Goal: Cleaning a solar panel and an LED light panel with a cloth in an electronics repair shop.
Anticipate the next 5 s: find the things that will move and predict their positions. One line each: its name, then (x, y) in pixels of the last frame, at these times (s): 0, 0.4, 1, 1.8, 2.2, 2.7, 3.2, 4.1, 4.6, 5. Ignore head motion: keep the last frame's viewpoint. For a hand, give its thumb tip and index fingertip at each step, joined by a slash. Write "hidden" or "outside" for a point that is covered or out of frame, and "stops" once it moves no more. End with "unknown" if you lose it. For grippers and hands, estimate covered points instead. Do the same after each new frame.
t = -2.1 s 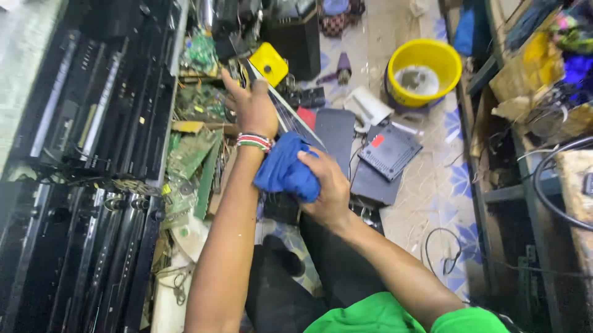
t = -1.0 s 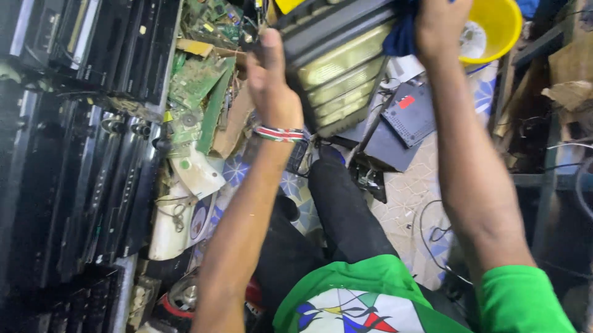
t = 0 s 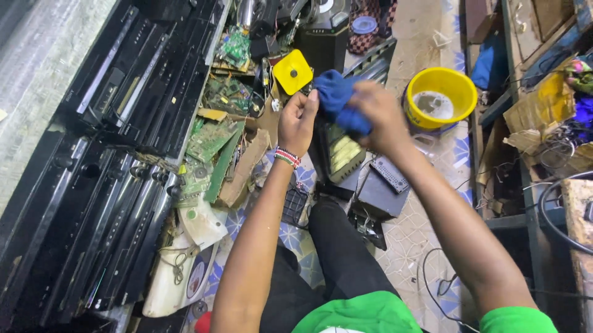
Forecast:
blue cloth: (339, 97) (351, 97) (363, 96) (340, 163) (377, 171) (386, 122) (395, 132) (411, 143) (408, 130) (389, 155)
black LED light panel: (347, 125) (349, 128) (353, 136) (360, 115) (375, 115) (368, 136) (369, 129) (367, 135) (367, 134) (362, 133)
left hand: (314, 93)/(313, 113) (314, 94)/(312, 113) (326, 100)/(325, 116) (339, 103)/(336, 102) (357, 110)/(356, 106) (357, 113)/(356, 108) (351, 111)/(353, 101) (363, 115)/(367, 97) (357, 112)/(359, 95) (348, 108)/(354, 92)
right hand: (340, 136)/(345, 100) (346, 131)/(339, 107) (353, 130)/(348, 103) (337, 185)/(334, 177) (398, 143)/(394, 126) (378, 90)/(395, 75) (386, 92)/(396, 75) (374, 90)/(387, 100) (368, 88)/(384, 93) (369, 88)/(386, 89)

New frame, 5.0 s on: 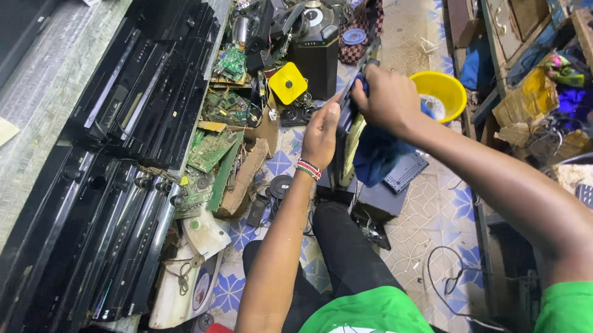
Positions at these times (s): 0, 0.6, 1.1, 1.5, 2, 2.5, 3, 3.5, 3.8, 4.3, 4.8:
blue cloth: (378, 148) (374, 144) (384, 154) (359, 159) (351, 158) (359, 144) (349, 175) (347, 169) (349, 172) (336, 174) (339, 172)
black LED light panel: (350, 128) (356, 130) (348, 137) (345, 119) (349, 109) (345, 121) (349, 104) (351, 100) (348, 105) (347, 105) (342, 103)
left hand: (336, 104)/(341, 90) (339, 110)/(346, 96) (329, 108)/(341, 95) (325, 105)/(336, 92) (326, 103)/(335, 91) (323, 103)/(334, 91) (322, 106)/(334, 94) (327, 105)/(336, 93) (319, 101)/(330, 90) (316, 101)/(326, 88) (317, 100)/(327, 83)
right hand: (355, 86)/(371, 87) (357, 99)/(363, 89) (355, 108)/(350, 94) (350, 118)/(340, 104) (340, 113)/(340, 101) (341, 107)/(332, 94) (337, 128)/(333, 113) (338, 130)/(336, 109) (339, 130)/(331, 106) (323, 145)/(323, 123) (318, 150)/(316, 116)

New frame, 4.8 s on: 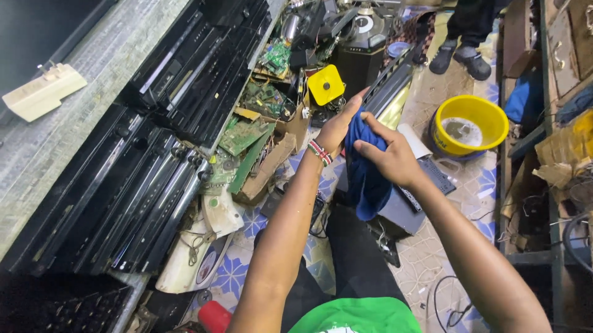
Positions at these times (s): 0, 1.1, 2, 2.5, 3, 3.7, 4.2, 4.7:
blue cloth: (366, 171) (361, 185) (357, 185) (357, 185) (358, 186) (361, 188) stops
black LED light panel: (382, 106) (391, 107) (391, 111) (392, 112) (392, 113) (393, 113) (397, 113) (395, 117)
left hand: (359, 99)/(371, 86) (393, 98)/(381, 92) (402, 106)/(377, 94) (402, 106)/(380, 96) (403, 108)/(379, 93) (407, 106)/(379, 91) (415, 107)/(383, 93) (408, 108)/(384, 100)
right hand: (350, 146)/(354, 114) (355, 154)/(353, 124) (348, 149)/(354, 132) (348, 150)/(355, 131) (348, 151)/(356, 132) stops

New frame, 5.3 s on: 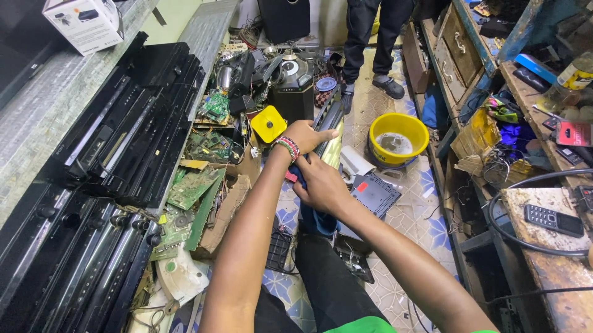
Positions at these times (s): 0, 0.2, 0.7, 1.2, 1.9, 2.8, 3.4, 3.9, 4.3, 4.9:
blue cloth: (316, 216) (317, 216) (312, 218) (307, 205) (316, 217) (312, 221) (313, 220) (316, 222) (314, 221) (316, 215)
left hand: (336, 133)/(314, 128) (323, 108)/(314, 92) outside (491, 327)/(492, 271) outside outside/(302, 327) (300, 275)/(303, 266) (328, 145)/(314, 137) (327, 143)/(309, 134) (275, 121)/(303, 134)
right hand: (294, 183)/(298, 166) (298, 183)/(302, 167) (295, 184)/(290, 157) (295, 185)/(291, 159) (291, 185)/(292, 161) (293, 189)/(290, 161) (295, 192)/(291, 163) (295, 187)/(298, 174) (295, 188)/(297, 176) (289, 185)/(284, 155)

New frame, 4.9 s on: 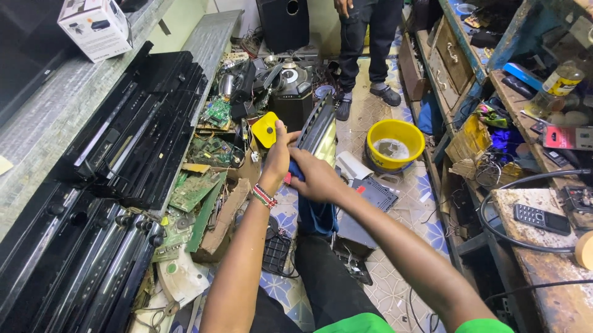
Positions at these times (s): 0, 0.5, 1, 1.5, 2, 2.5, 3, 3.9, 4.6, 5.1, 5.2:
blue cloth: (315, 209) (331, 168) (340, 132) (309, 126) (326, 110) (328, 180) (315, 201) (307, 151) stops
black LED light panel: (320, 143) (314, 162) (300, 143) (306, 155) (306, 134) (301, 132) (302, 139) (313, 134) stops
left hand: (277, 119)/(303, 134) (313, 120)/(310, 127) (277, 107)/(275, 137) (293, 112)/(298, 135) (296, 109)/(299, 124) (278, 112)/(287, 130) (282, 116)/(292, 135) (298, 140)/(296, 145) stops
right hand: (289, 181)/(285, 153) (308, 132)/(294, 113) (351, 87)/(350, 92) (315, 104)/(318, 90) (329, 101)/(331, 91) (327, 151)/(328, 153) (315, 161)/(315, 164) (288, 190)/(297, 166) (294, 193)/(300, 170) stops

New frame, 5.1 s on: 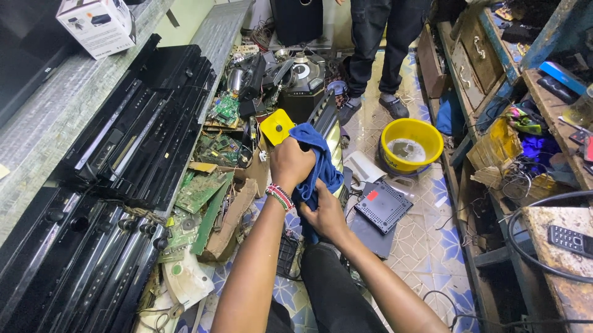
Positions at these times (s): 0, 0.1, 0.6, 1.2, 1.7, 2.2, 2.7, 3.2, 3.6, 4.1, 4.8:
blue cloth: (318, 162) (317, 162) (316, 176) (319, 174) (315, 178) (314, 218) (288, 224) (290, 201) (302, 213) (303, 234) (310, 210)
black LED light panel: (326, 139) (326, 138) (325, 138) (326, 137) (311, 136) (309, 150) (308, 153) (306, 153) (303, 152) (299, 146) (297, 140)
left hand: (310, 151)/(306, 152) (309, 151)/(306, 153) (311, 145)/(300, 135) (313, 149)/(309, 137) (301, 140)/(289, 129) (295, 137)/(284, 126) (299, 135)/(287, 128) (294, 135)/(289, 131) (290, 131)/(278, 125) (287, 131)/(274, 125) (283, 131)/(276, 143)
right hand: (304, 205)/(310, 181) (304, 206)/(310, 182) (302, 210)/(312, 192) (298, 203)/(305, 194) (303, 213)/(304, 190) (317, 229)/(317, 221) (297, 221)/(302, 221) (295, 202)/(300, 208) (299, 226)/(301, 218) (310, 227)/(317, 231) (317, 213)/(316, 199)

